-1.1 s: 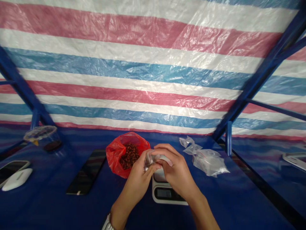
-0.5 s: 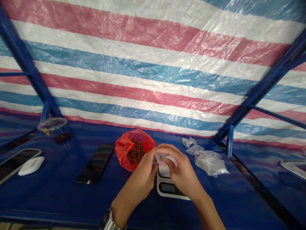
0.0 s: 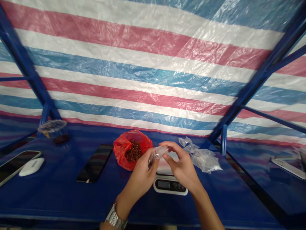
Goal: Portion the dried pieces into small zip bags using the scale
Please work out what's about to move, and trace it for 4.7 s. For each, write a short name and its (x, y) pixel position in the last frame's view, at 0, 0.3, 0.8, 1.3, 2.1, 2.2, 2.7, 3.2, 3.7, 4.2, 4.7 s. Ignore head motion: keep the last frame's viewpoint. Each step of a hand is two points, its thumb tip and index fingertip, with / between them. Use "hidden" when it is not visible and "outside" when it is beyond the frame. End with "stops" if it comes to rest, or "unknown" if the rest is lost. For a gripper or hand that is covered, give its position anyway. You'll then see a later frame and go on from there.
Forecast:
small clear zip bag: (153, 157) (152, 156) (157, 147) (115, 146) (109, 147) (116, 147) (146, 151) (141, 150) (137, 181) (139, 188) (138, 186)
small clear plastic cup: (162, 151) (171, 142) (183, 139) (150, 144) (137, 146) (140, 144) (150, 148) (154, 142) (150, 180) stops
left hand: (160, 159)/(162, 152) (159, 156)/(157, 148) (163, 147)/(159, 138) (123, 140)/(116, 135) (114, 144)/(108, 138) (121, 144)/(114, 136) (148, 151)/(146, 142) (146, 148)/(142, 142) (133, 187)/(142, 177) (143, 208)/(144, 181) (142, 198)/(146, 172)
right hand: (162, 153)/(160, 146) (171, 145)/(173, 138) (183, 141)/(184, 135) (154, 148)/(147, 140) (142, 149)/(136, 144) (145, 146)/(140, 141) (158, 149)/(145, 143) (160, 146)/(151, 139) (159, 182)/(145, 178) (155, 185)/(144, 179) (155, 185)/(145, 179)

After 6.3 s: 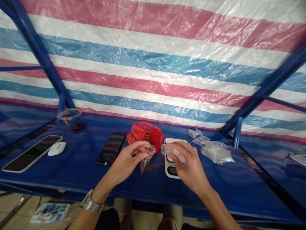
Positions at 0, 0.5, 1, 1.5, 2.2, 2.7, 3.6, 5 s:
small clear zip bag: (146, 158) (162, 145) (184, 152) (180, 151) (180, 151) (180, 151) (182, 153) (147, 129)
small clear plastic cup: (166, 149) (198, 140) (205, 142) (207, 148) (198, 150) hidden hidden (194, 138)
left hand: (149, 154)/(151, 146) (164, 141)/(163, 131) (181, 146)/(186, 136) (165, 165)/(166, 164) (163, 162)/(165, 165) (167, 150)/(169, 153) (185, 147)/(187, 151) (146, 127)/(146, 122)
right hand: (172, 153)/(165, 146) (199, 140)/(199, 137) (206, 142)/(205, 138) (209, 145)/(208, 141) (201, 153)/(199, 149) (196, 150)/(190, 148) (190, 150)/(187, 152) (193, 142)/(194, 133)

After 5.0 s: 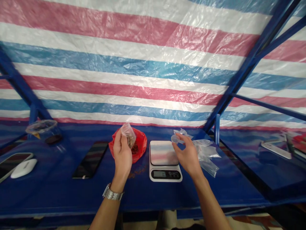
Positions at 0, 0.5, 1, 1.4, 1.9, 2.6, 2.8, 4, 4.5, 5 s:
small clear zip bag: (128, 135) (108, 146) (104, 148) (107, 144) (139, 148) (165, 147) (172, 151) (170, 150) (169, 149) (114, 139)
small clear plastic cup: (175, 139) (130, 149) (125, 154) (130, 146) (142, 144) (203, 136) (207, 138) (198, 141) (194, 139) (137, 145)
left hand: (125, 133)/(126, 127) (115, 145)/(112, 141) (116, 146)/(117, 141) (114, 140)/(111, 135) (141, 148)/(144, 145) (163, 148)/(167, 138) (177, 155)/(175, 140) (162, 148)/(166, 139) (166, 151)/(173, 146) (111, 139)/(117, 139)
right hand: (174, 142)/(175, 134) (135, 152)/(127, 148) (127, 156)/(119, 158) (133, 149)/(126, 148) (143, 145)/(134, 140) (203, 136)/(206, 133) (209, 138)/(210, 136) (197, 141)/(199, 137) (193, 140)/(195, 137) (141, 147)/(134, 143)

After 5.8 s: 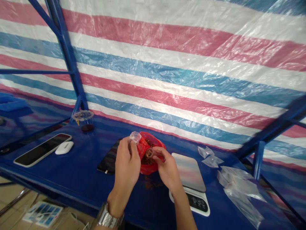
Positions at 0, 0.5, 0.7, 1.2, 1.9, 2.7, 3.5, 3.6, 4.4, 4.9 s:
small clear zip bag: (135, 139) (171, 152) (173, 160) (168, 169) (176, 165) (196, 173) (194, 172) (194, 171) (138, 148) (134, 146)
small clear plastic cup: (150, 153) (172, 150) (177, 155) (172, 156) (217, 153) (213, 151) (215, 151) (214, 151) (151, 150) (154, 150)
left hand: (134, 141)/(137, 141) (169, 158)/(171, 145) (176, 162)/(177, 151) (176, 167)/(175, 158) (179, 171)/(179, 159) (202, 170)/(202, 155) (201, 178)/(202, 163) (203, 181)/(204, 163) (142, 147)/(142, 150) (138, 145)/(137, 146)
right hand: (155, 156)/(151, 150) (179, 155)/(177, 147) (186, 161)/(177, 154) (182, 164)/(173, 157) (222, 157)/(220, 153) (220, 155)/(219, 148) (223, 157)/(223, 150) (222, 158)/(222, 151) (158, 152)/(147, 149) (156, 154)/(145, 151)

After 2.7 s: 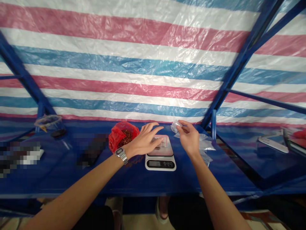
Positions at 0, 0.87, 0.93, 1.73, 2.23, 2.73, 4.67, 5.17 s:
small clear zip bag: (160, 143) (160, 143) (161, 143) (113, 139) (110, 138) (129, 133) (157, 146) (157, 146)
small clear plastic cup: (178, 125) (175, 124) (175, 125) (123, 138) (126, 138) (124, 124) (179, 149) (179, 149)
left hand: (163, 139)/(164, 129) (164, 145)/(165, 135) (166, 147)/(167, 135) (114, 136)/(115, 139) (111, 135)/(112, 137) (126, 135)/(124, 125) unknown
right hand: (177, 125)/(178, 121) (177, 126)/(178, 121) (177, 126)/(178, 121) (131, 137)/(122, 138) (131, 140)/(121, 140) (131, 127)/(123, 124) unknown

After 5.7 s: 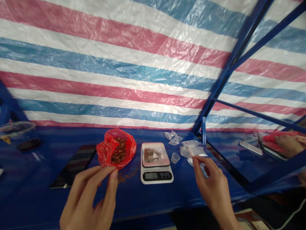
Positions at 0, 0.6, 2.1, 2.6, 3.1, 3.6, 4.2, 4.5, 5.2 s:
small clear zip bag: (153, 155) (160, 156) (155, 149) (150, 151) (151, 152) (151, 153) (150, 149) (150, 145) (150, 138)
left hand: (109, 179)/(109, 170) (162, 159)/(162, 150) (151, 138)/(153, 140) (147, 142)/(148, 145) (151, 142)/(152, 144) (152, 143)/(152, 144) (144, 143)/(146, 140) (144, 155)/(150, 146) (162, 168)/(167, 169)
right hand: (194, 159)/(192, 159) (170, 149)/(163, 144) (157, 138)/(157, 140) (151, 140)/(152, 142) (154, 143)/(154, 144) (153, 143)/(151, 145) (150, 138)/(149, 140) (150, 124)/(151, 128) (167, 130)/(167, 132)

